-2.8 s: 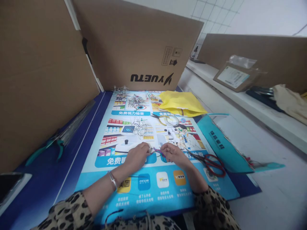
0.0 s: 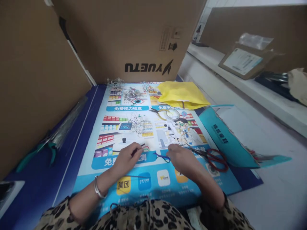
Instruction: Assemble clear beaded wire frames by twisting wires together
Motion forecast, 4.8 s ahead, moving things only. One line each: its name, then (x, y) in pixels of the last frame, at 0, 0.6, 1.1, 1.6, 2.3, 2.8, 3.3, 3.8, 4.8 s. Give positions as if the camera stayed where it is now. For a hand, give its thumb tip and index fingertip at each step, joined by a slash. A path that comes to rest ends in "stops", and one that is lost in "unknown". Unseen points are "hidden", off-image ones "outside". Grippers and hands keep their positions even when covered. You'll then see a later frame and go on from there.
thin red wire: (139, 148) (141, 148) (139, 143) (143, 146) (139, 136) (135, 137) (138, 130) (136, 134) (140, 130)
thin blue wire: (163, 157) (148, 153) (157, 153) (144, 151) hidden hidden hidden hidden hidden
thin green wire: (157, 157) (156, 158) (154, 160) (142, 156) (152, 160) stops
left hand: (141, 149)/(141, 151) (142, 149)/(142, 153) (139, 143)/(138, 148) (140, 146)/(142, 148) (128, 133)/(130, 128) (130, 133)/(132, 126) (131, 130)/(134, 128) (131, 130)/(133, 128) (136, 130)/(137, 130)
right hand: (171, 156)/(170, 159) (146, 155)/(144, 154) (160, 155)/(162, 158) (144, 153)/(140, 149) (140, 138)/(137, 135) (133, 138)/(136, 127) (137, 132)/(136, 129) (139, 133)/(136, 133) (144, 132)/(141, 131)

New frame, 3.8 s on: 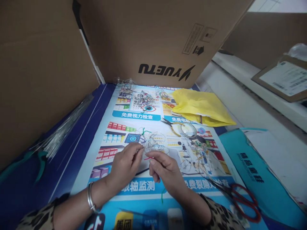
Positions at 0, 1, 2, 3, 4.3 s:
thin red wire: (147, 158) (151, 151) (155, 151) stops
left hand: (141, 151)/(143, 149) (147, 152)/(148, 152) (150, 156)/(153, 153) (148, 160)/(153, 152) (150, 162)/(156, 155)
right hand: (151, 159)/(146, 156) (157, 155)/(153, 152) (162, 153)/(160, 156) (158, 155)/(154, 153) (159, 157)/(155, 161)

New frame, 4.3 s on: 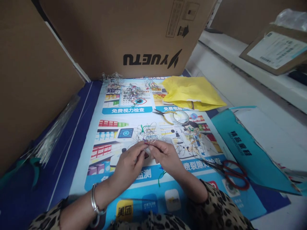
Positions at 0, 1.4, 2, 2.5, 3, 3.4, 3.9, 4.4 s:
clear beaded wire frame: (147, 135) (148, 137) (141, 138) (129, 141) (127, 142) (129, 142) (131, 142) (131, 139)
thin red wire: (147, 144) (147, 144) (140, 132) (134, 126) (131, 129) (133, 128) (134, 130) (134, 127)
left hand: (143, 152)/(148, 145) (141, 147)/(145, 145) (124, 135)/(133, 133) (129, 123)/(129, 128) (128, 123)/(129, 127) (132, 126)/(130, 127) (129, 131)/(134, 133) (129, 129)/(132, 133)
right hand: (151, 146)/(147, 151) (151, 146)/(148, 149) (148, 132)/(144, 136) (138, 128)/(140, 135) (138, 129)/(137, 132) (136, 131)/(138, 133) (139, 131)/(137, 135) (140, 126)/(136, 125)

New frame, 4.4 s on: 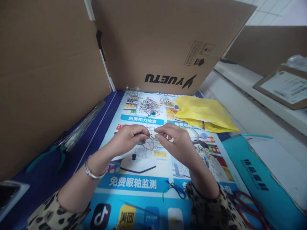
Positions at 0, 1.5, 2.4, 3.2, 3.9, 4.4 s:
clear beaded wire frame: (147, 144) (148, 144) (142, 143) (143, 150) (146, 146) (149, 139)
left hand: (147, 136)/(148, 139) (147, 136)/(151, 139) (139, 131)/(140, 135) (145, 132)/(144, 138) (147, 137)/(151, 139) (145, 134)/(148, 138)
right hand: (157, 134)/(153, 134) (155, 135)/(149, 137) (160, 140)/(156, 141) (156, 140)/(155, 140) (155, 141)/(153, 142) (156, 139)/(152, 141)

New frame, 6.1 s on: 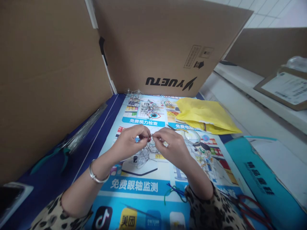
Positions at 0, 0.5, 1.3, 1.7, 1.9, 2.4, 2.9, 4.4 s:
clear beaded wire frame: (146, 151) (147, 151) (147, 145) (147, 145) (148, 147) (152, 143) (152, 139) (149, 141)
left hand: (145, 139)/(147, 142) (149, 139)/(150, 144) (143, 132)/(143, 138) (140, 132)/(142, 138) (142, 135)/(145, 142) (149, 140)/(148, 139) (148, 138)/(150, 139) (141, 135)/(142, 138)
right hand: (157, 138)/(153, 141) (155, 139)/(154, 143) (160, 143)/(158, 148) (159, 139)/(156, 142) (155, 142)/(152, 137) (157, 136)/(153, 132) (161, 134)/(157, 130) (159, 135)/(156, 135)

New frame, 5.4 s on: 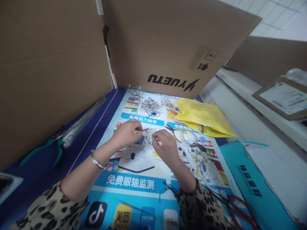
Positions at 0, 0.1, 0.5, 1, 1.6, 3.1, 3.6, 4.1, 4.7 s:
thin green wire: (163, 191) (163, 191) (163, 191) (163, 191) (163, 191) (163, 191) (162, 187) (167, 183) (175, 170)
left hand: (140, 132)/(141, 133) (141, 130)/(142, 132) (145, 130)/(145, 132) (147, 134)/(146, 133) (146, 134)/(148, 137) (147, 138)/(147, 139) (146, 137)/(144, 141) (144, 140)/(142, 143) (140, 136)/(137, 138)
right hand: (155, 137)/(152, 138) (155, 137)/(152, 138) (155, 136)/(153, 136) (155, 136)/(152, 136) (151, 138)/(147, 138) (179, 194)/(178, 195) (167, 185)/(166, 190) (176, 185)/(177, 188) (180, 174)/(182, 179)

